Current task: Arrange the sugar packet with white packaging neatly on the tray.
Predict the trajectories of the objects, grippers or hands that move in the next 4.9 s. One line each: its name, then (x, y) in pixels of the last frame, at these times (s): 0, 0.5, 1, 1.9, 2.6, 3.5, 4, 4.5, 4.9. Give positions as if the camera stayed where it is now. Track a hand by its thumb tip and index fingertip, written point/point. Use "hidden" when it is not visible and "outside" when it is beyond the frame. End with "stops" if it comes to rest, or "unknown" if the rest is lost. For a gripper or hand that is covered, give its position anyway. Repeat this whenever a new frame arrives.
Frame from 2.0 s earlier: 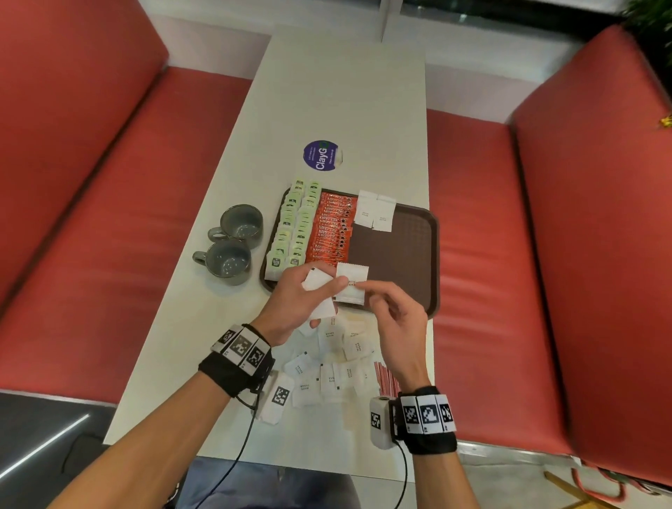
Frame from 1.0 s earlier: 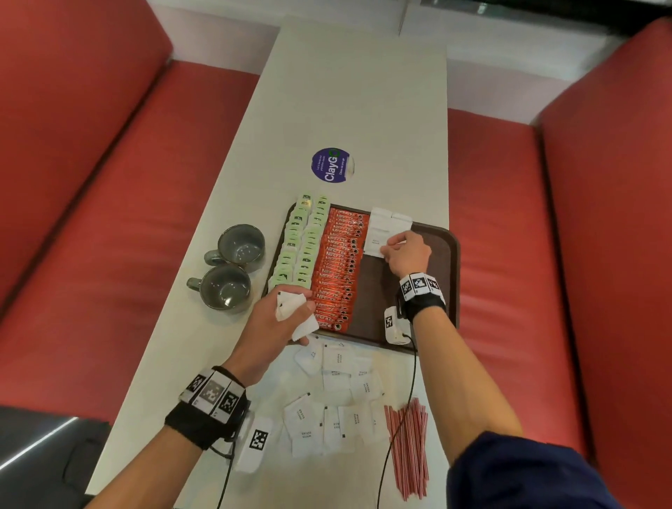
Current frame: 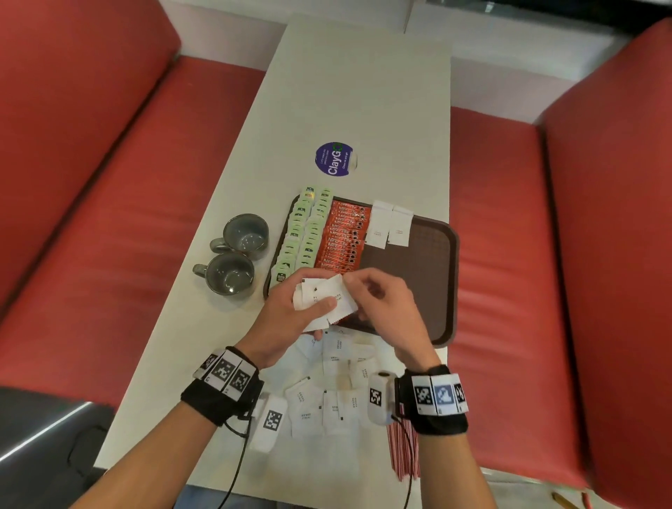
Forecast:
first stack of white sugar packets: (313, 304) (324, 302) (329, 299) (312, 294) (324, 293) (318, 320) (320, 313) (307, 302) (302, 295)
white sugar packet: (337, 298) (359, 298) (370, 296) (398, 240) (399, 237) (400, 247) (400, 247) hidden hidden
white sugar packet: hidden hidden hidden hidden hidden (363, 292) (362, 303) (388, 250) (377, 242)
left hand: (334, 301)/(332, 277) (347, 298)/(343, 276) (356, 303)/(343, 278) (328, 284)/(322, 269) (331, 291)/(331, 267) (332, 295)/(338, 298) (347, 300)/(345, 294) (316, 303)/(317, 277) (313, 301)/(311, 268)
right hand: (349, 278)/(344, 282) (376, 308)/(363, 299) (373, 299)/(376, 300) (410, 243)/(416, 241) (394, 243)/(411, 237) (374, 317)/(364, 300) (365, 312)/(377, 308) (391, 258)/(399, 257) (382, 251)/(388, 248)

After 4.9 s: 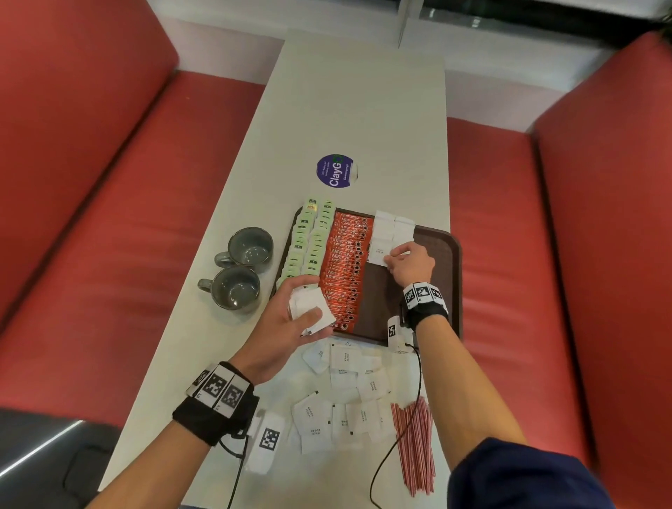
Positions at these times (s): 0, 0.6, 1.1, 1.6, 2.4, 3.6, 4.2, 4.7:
first stack of white sugar packets: (311, 309) (319, 308) (320, 342) (339, 340) (335, 319) (339, 313) (339, 329) (326, 324)
white sugar packet: hidden hidden (358, 340) (386, 327) (401, 256) stops
white sugar packet: hidden hidden hidden hidden hidden (354, 308) (363, 320) (393, 265)
left hand: (322, 314)/(319, 280) (334, 314)/(324, 277) (346, 340)/(337, 317) (370, 350)/(348, 319) (344, 323)/(330, 296) (355, 318)/(343, 290) (347, 301)/(353, 307) (332, 317)/(333, 300)
right hand: (385, 261)/(391, 258) (381, 246)/(382, 253) (368, 348)/(369, 343) (394, 343)/(407, 338) (411, 266)/(413, 266) (389, 266)/(380, 276) (369, 327)/(373, 320) (394, 272)/(402, 272)

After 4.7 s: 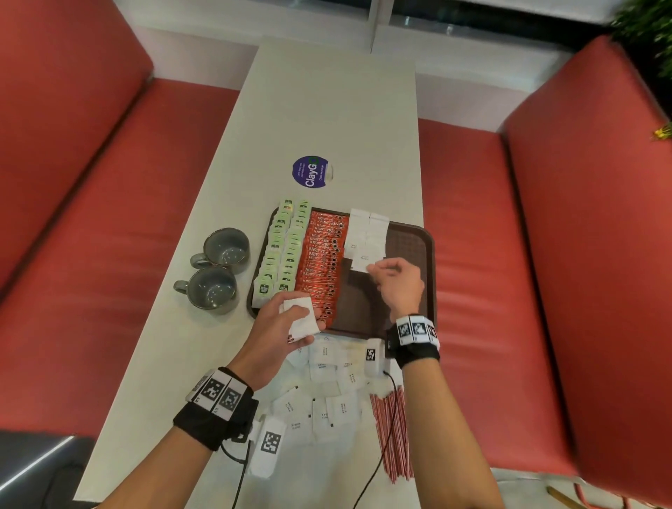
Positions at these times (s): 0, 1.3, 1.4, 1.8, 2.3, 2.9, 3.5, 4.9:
white sugar packet: (365, 258) (352, 256) (352, 256) (352, 256) (352, 256) (352, 256) (352, 256) hidden
white sugar packet: hidden (321, 316) (325, 315) (331, 320) (379, 270) (374, 258) (373, 260) hidden
white sugar packet: hidden hidden hidden hidden hidden hidden (325, 316) (351, 261)
left hand: (306, 311)/(307, 294) (323, 322)/(315, 285) (328, 321)/(317, 286) (323, 302)/(322, 303) (306, 315)/(308, 290) (309, 319)/(308, 290) (325, 324)/(308, 287) (313, 312)/(296, 291)
right hand: (368, 266)/(376, 266) (340, 298)/(335, 308) (336, 312)/(335, 316) (337, 325)/(352, 323) (388, 282)/(393, 277) (384, 266)/(384, 264) (351, 282)/(345, 294) (359, 258)/(364, 259)

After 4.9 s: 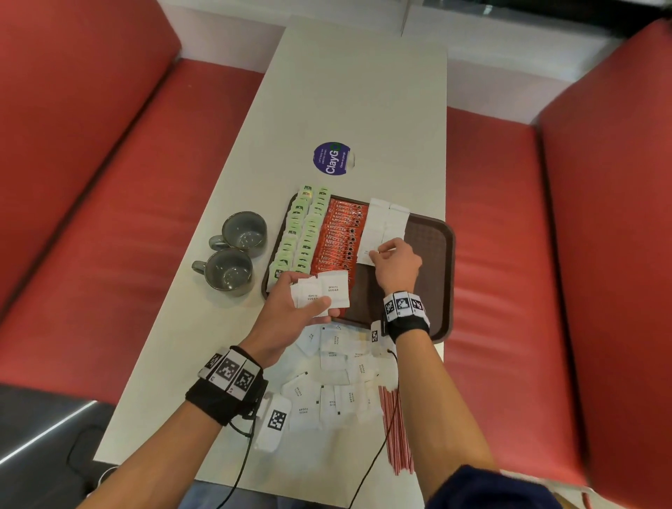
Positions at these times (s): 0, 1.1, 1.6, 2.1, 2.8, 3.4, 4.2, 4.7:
white sugar packet: (334, 289) (388, 258) (388, 258) (392, 251) hidden hidden hidden hidden
white sugar packet: hidden (326, 289) (342, 286) (383, 274) (392, 270) stops
white sugar packet: hidden hidden hidden (354, 271) (370, 264) stops
left hand: (327, 301)/(311, 278) (325, 299)/(314, 283) (340, 296)/(321, 278) (348, 262)/(353, 260) (358, 252)/(360, 251) (368, 270)/(369, 255) (324, 340)/(326, 337) (318, 416)/(308, 382)
right hand: (377, 249)/(381, 250) (395, 262)/(401, 262) (385, 251)/(392, 258) (394, 276)/(404, 275) (407, 276)/(408, 273) (393, 270)/(401, 265) (361, 345)/(372, 340) (328, 425)/(332, 385)

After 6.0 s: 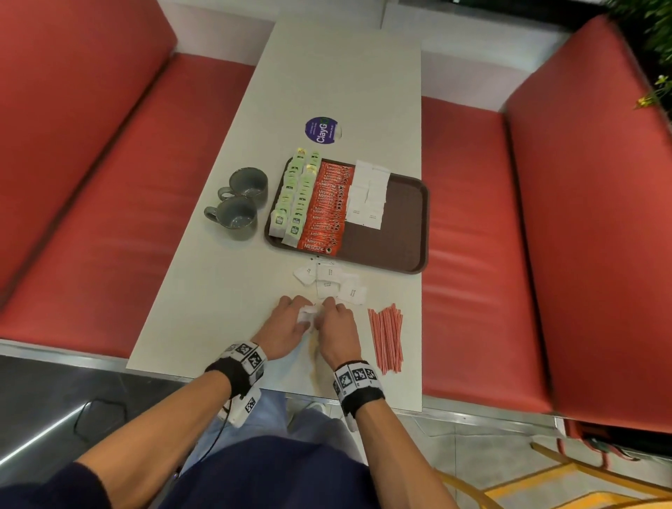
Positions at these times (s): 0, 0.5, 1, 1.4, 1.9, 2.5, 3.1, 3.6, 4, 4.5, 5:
second bunch of white sugar packets: (310, 315) (325, 296) (322, 280) (316, 280) (326, 279) (327, 261) (305, 248) (306, 238) (313, 227) (313, 224) (309, 229)
white sugar packet: hidden hidden hidden (348, 263) (358, 263) (356, 246) (356, 216) (353, 208) stops
white sugar packet: hidden hidden hidden hidden hidden hidden hidden hidden (324, 235) (346, 233) (376, 217)
left hand: (305, 324)/(308, 306) (317, 281)/(335, 276) (325, 262)/(328, 264) (321, 256)/(325, 259) (336, 256)/(344, 258) (342, 246)/(342, 243) (316, 229)/(315, 228) (320, 219)/(315, 217) (331, 212)/(322, 209) (326, 208)/(323, 205) (321, 213)/(319, 210)
right hand: (326, 324)/(324, 314) (327, 280)/(342, 279) (354, 270)/(344, 273) (360, 260)/(358, 264) (367, 265)/(366, 262) (357, 244)/(359, 240) (362, 210)/(361, 209) (349, 189)/(353, 191) (332, 226)/(338, 225) (359, 230)/(354, 222) (384, 218)/(390, 215)

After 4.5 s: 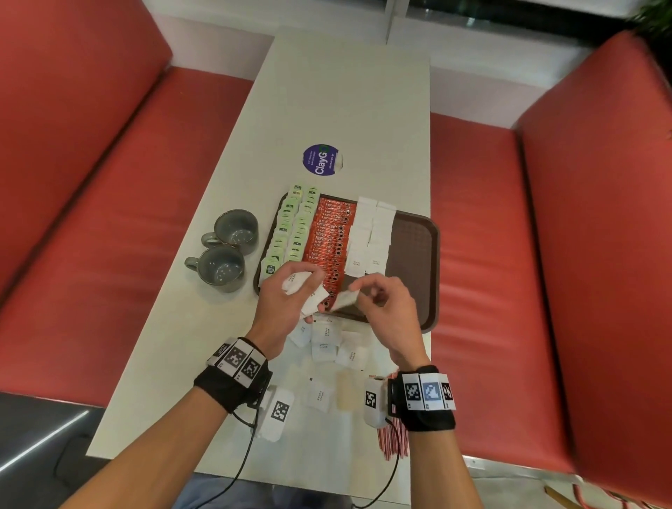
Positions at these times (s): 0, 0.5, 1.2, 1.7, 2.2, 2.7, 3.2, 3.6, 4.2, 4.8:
second bunch of white sugar packets: (306, 292) (301, 296) (298, 296) (296, 294) (305, 298) (303, 298) (314, 300) (299, 310) (312, 325) (311, 308)
white sugar packet: (344, 301) (380, 269) (374, 264) (373, 262) (373, 267) (373, 267) (373, 267) (373, 267) (373, 267) hidden
white sugar packet: hidden hidden hidden hidden (312, 291) (337, 279) (338, 306) (339, 323) (340, 310) (365, 277)
left hand: (321, 274)/(318, 269) (316, 279)/(313, 273) (313, 279)/(311, 274) (311, 276)/(308, 270) (307, 269)/(319, 268) (313, 276)/(316, 269) (331, 290)/(329, 282) (307, 299)/(313, 295) (332, 292)/(340, 301) (323, 289)/(330, 285)
right hand: (360, 295)/(354, 289) (390, 269)/(395, 267) (361, 267)/(379, 264) (357, 263)/(378, 258) (328, 268)/(332, 281) (350, 282)/(355, 282) (343, 301)/(344, 297) (337, 323)/(345, 307) (355, 311)/(352, 304) (371, 289)/(375, 287)

